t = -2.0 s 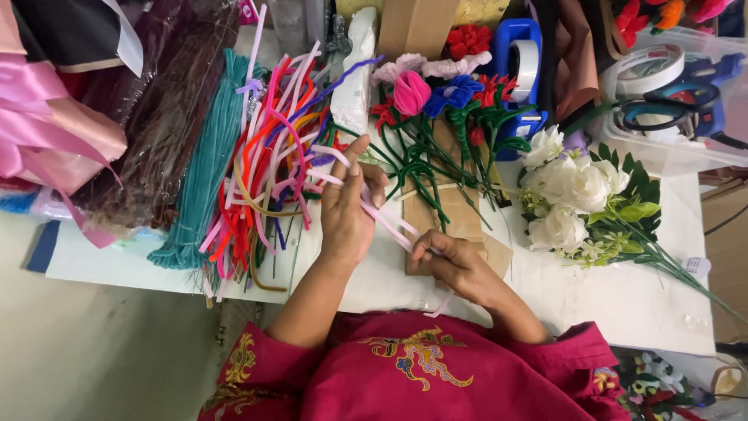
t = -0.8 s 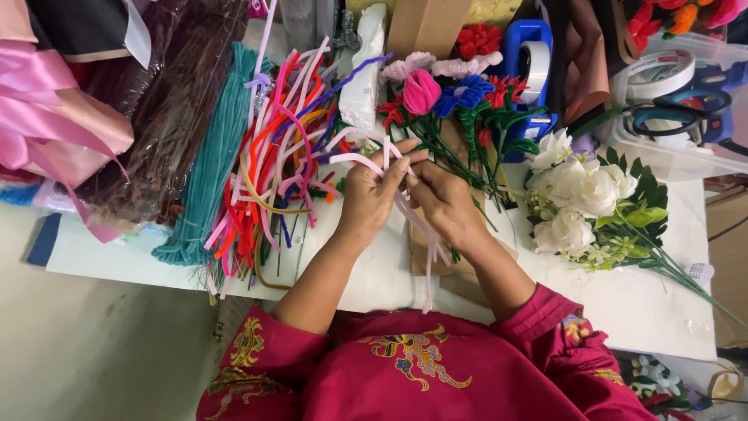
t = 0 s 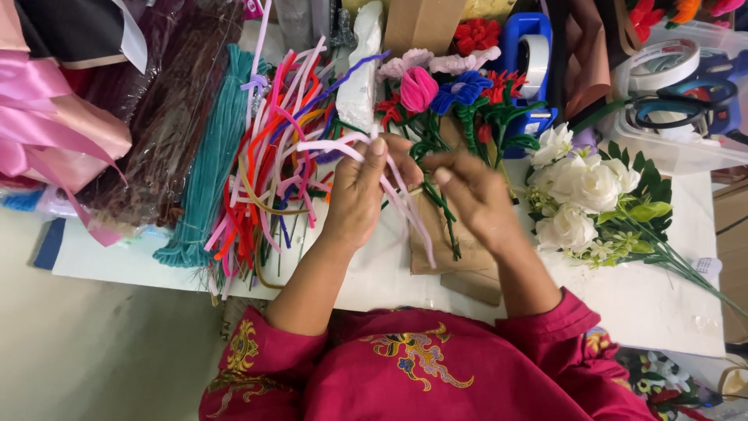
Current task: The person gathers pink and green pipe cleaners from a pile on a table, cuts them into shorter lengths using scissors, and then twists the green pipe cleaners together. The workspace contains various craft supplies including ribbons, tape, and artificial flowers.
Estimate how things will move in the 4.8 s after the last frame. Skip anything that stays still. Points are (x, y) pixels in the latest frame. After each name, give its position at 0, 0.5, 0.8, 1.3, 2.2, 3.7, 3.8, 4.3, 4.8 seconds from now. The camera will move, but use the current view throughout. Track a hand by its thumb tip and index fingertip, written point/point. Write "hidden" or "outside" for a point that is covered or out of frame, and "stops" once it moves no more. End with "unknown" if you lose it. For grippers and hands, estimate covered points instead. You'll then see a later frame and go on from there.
bunch of light pink pipe cleaners: (395, 189) (430, 214) (433, 220) (429, 209) (444, 198) (496, 227) (493, 228) (465, 192) (437, 158)
left hand: (376, 142)/(405, 142) (435, 189)/(469, 217) (448, 193)/(465, 240) (424, 163)/(453, 175) (455, 206)/(481, 235) (453, 260)/(472, 266) (451, 261)/(472, 264) (438, 228)/(457, 236) (415, 204)/(443, 187)
right hand: (439, 171)/(422, 162) (439, 152)/(399, 167) (432, 153)/(421, 167) (437, 159)/(427, 162) (446, 140)/(439, 152) (561, 156)/(571, 126) (563, 159)/(574, 127) (538, 116)/(552, 86) (513, 72)/(517, 47)

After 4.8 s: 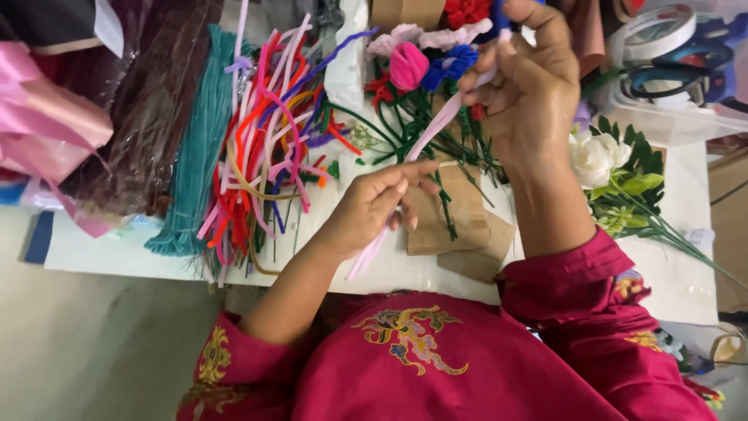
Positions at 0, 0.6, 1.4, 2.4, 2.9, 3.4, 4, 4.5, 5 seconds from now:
bunch of light pink pipe cleaners: (428, 136) (396, 165) (373, 179) (378, 210) (387, 204) (390, 180) (398, 164) (406, 179) (436, 178)
blue and black scissors: (669, 78) (669, 78) (669, 78) (683, 73) hidden hidden (476, 222) (481, 216) (482, 215)
left hand: (408, 184)/(435, 166) (384, 120)/(412, 104) (387, 142)/(398, 129) (408, 189)/(412, 193) (405, 194)/(417, 192) (387, 157)/(401, 160) (399, 125)/(417, 147) (419, 141)/(430, 165) (441, 178)/(441, 202)
right hand: (504, 41)/(507, 14) (399, 243)/(369, 233) (416, 261)/(377, 242) (732, 65)/(724, 43) (678, 67)/(705, 35) (720, 186)/(697, 177) (523, 245)/(458, 271) (521, 234)/(456, 267) (522, 225)/(452, 261)

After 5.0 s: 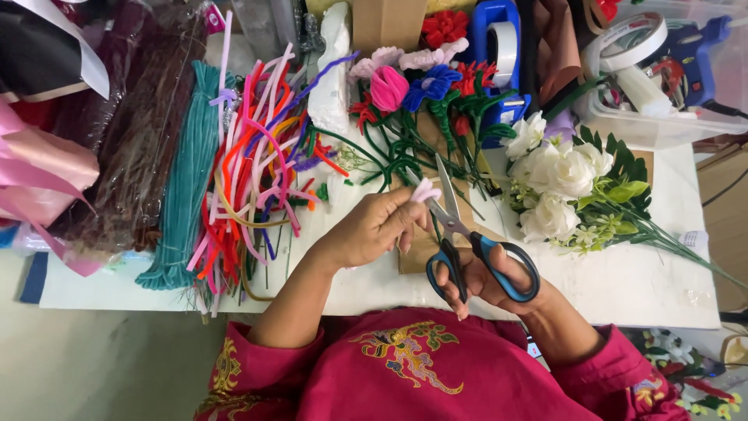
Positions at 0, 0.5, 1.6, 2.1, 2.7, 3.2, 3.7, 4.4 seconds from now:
bunch of light pink pipe cleaners: (421, 196) (428, 204) (433, 214) (382, 204) (396, 217) (361, 232) (347, 241) (347, 241)
blue and black scissors: (464, 234) (465, 228) (452, 235) (500, 217) (502, 217) (469, 221) (467, 203) (463, 202)
left hand: (417, 203)/(420, 226) (422, 215)/(423, 187) (426, 229)/(427, 235) (382, 222)/(385, 204) (391, 239)/(391, 204) (348, 235)/(347, 205) (245, 177)/(245, 165) (259, 166)/(248, 166)
right hand: (501, 245)/(437, 281) (507, 241)/(431, 271) (470, 252)/(449, 287) (527, 236)/(464, 252) (521, 235)/(468, 245) (463, 238)/(489, 246) (466, 223)/(499, 225) (456, 223)/(496, 215)

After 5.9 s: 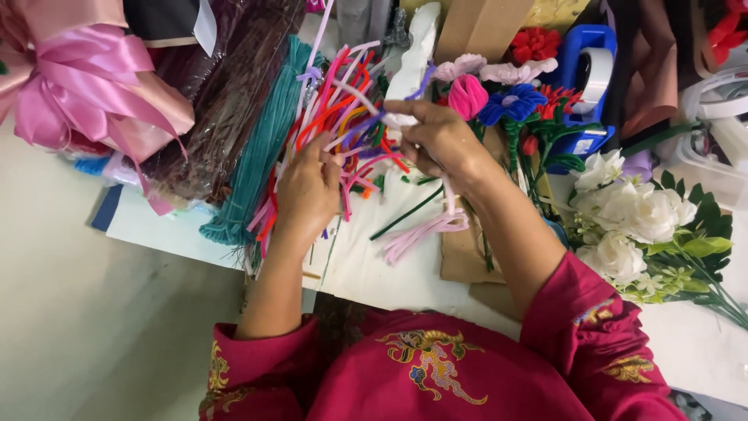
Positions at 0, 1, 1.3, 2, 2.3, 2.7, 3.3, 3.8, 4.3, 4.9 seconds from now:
bunch of light pink pipe cleaners: (403, 124) (423, 155) (426, 154) (422, 156) (422, 158) (428, 158) (432, 158) (425, 146) (414, 155) (426, 147)
purple pipe cleaner: (392, 110) (439, 136) stops
long bright pink pipe cleaner: hidden hidden hidden hidden hidden hidden hidden (317, 73) (313, 46) (404, 30)
left hand: (333, 163)/(328, 135) (342, 61)/(334, 74) (338, 64)/(335, 63) (334, 68)/(338, 70) (332, 57)/(336, 70) (345, 68)/(340, 67) (337, 27)/(336, 13) outside/(323, 13) outside outside
right hand: (406, 133)/(386, 110) (456, 180)/(439, 157) (459, 181)/(442, 155) (446, 193)/(430, 167) (447, 195)/(430, 169) (457, 195)/(438, 168) (458, 194)/(438, 166) (452, 179)/(432, 149) (451, 181)/(443, 179) (447, 165)/(441, 166)

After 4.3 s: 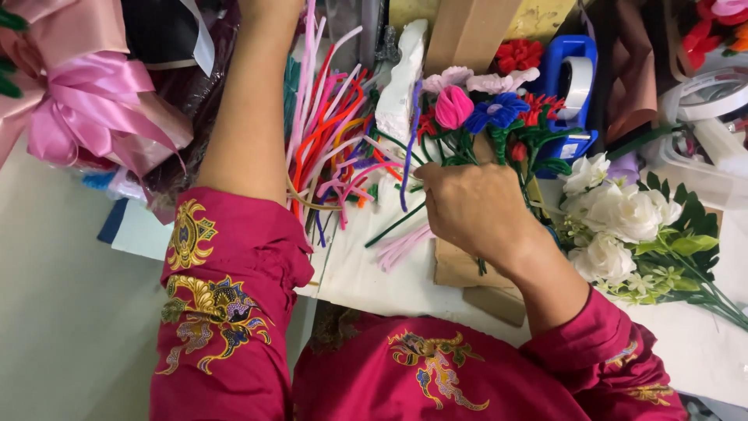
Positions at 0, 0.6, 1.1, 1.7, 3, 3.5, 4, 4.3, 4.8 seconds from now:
bunch of light pink pipe cleaners: (403, 164) (414, 156) (461, 156) (432, 220) (430, 222) (475, 197) (478, 198) (472, 199) (467, 206)
purple pipe cleaner: (411, 140) (411, 140) (411, 140) (411, 140) (411, 140) (395, 118) (354, 80) (322, 106) (325, 163)
long bright pink pipe cleaner: (306, 64) (386, 49) stops
left hand: outside/(276, 16) outside/(214, 15) (313, 107)/(303, 87) (400, 170)/(398, 158) (385, 171)/(383, 170) (377, 156)/(384, 150) (334, 157)/(338, 130) (341, 177)/(326, 150) (419, 230)/(412, 184)
right hand: (440, 188)/(432, 187) (435, 172)/(430, 174) (505, 184)/(479, 156) (460, 237)/(437, 221) (474, 275)/(453, 247) (504, 264)/(484, 269) (511, 264)/(489, 266) (509, 264)/(488, 267) (502, 265)/(482, 267)

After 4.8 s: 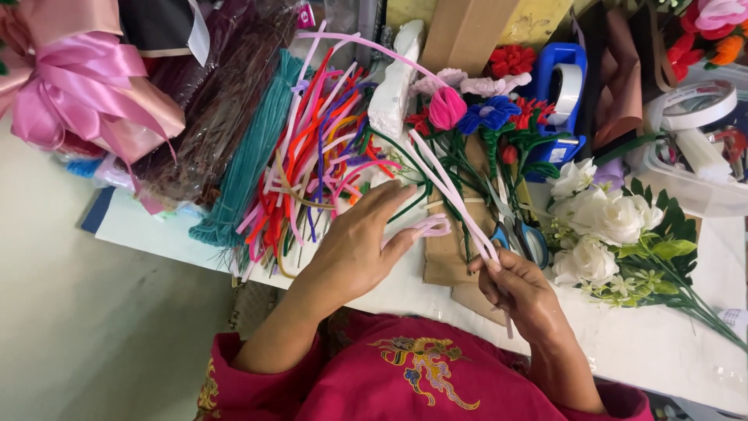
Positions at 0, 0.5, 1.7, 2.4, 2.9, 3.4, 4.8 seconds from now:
bunch of light pink pipe cleaners: (459, 206) (465, 204) (461, 209) (460, 210) (457, 209) (483, 187) (426, 207)
long bright pink pipe cleaner: (380, 48) (380, 48) (327, 73) (328, 103) (328, 103) (328, 103) hidden
left hand: (412, 226)/(407, 181) (312, 194)/(296, 175) (315, 139)/(343, 125) (277, 120)/(279, 127) (268, 61)/(270, 66) outside (400, 163)/(413, 184)
right hand: (492, 264)/(472, 266) (497, 263)/(476, 266) (492, 264)/(471, 272) (490, 266)/(469, 273) (486, 264)/(465, 273) (503, 255)/(484, 252) (459, 252)/(446, 266)

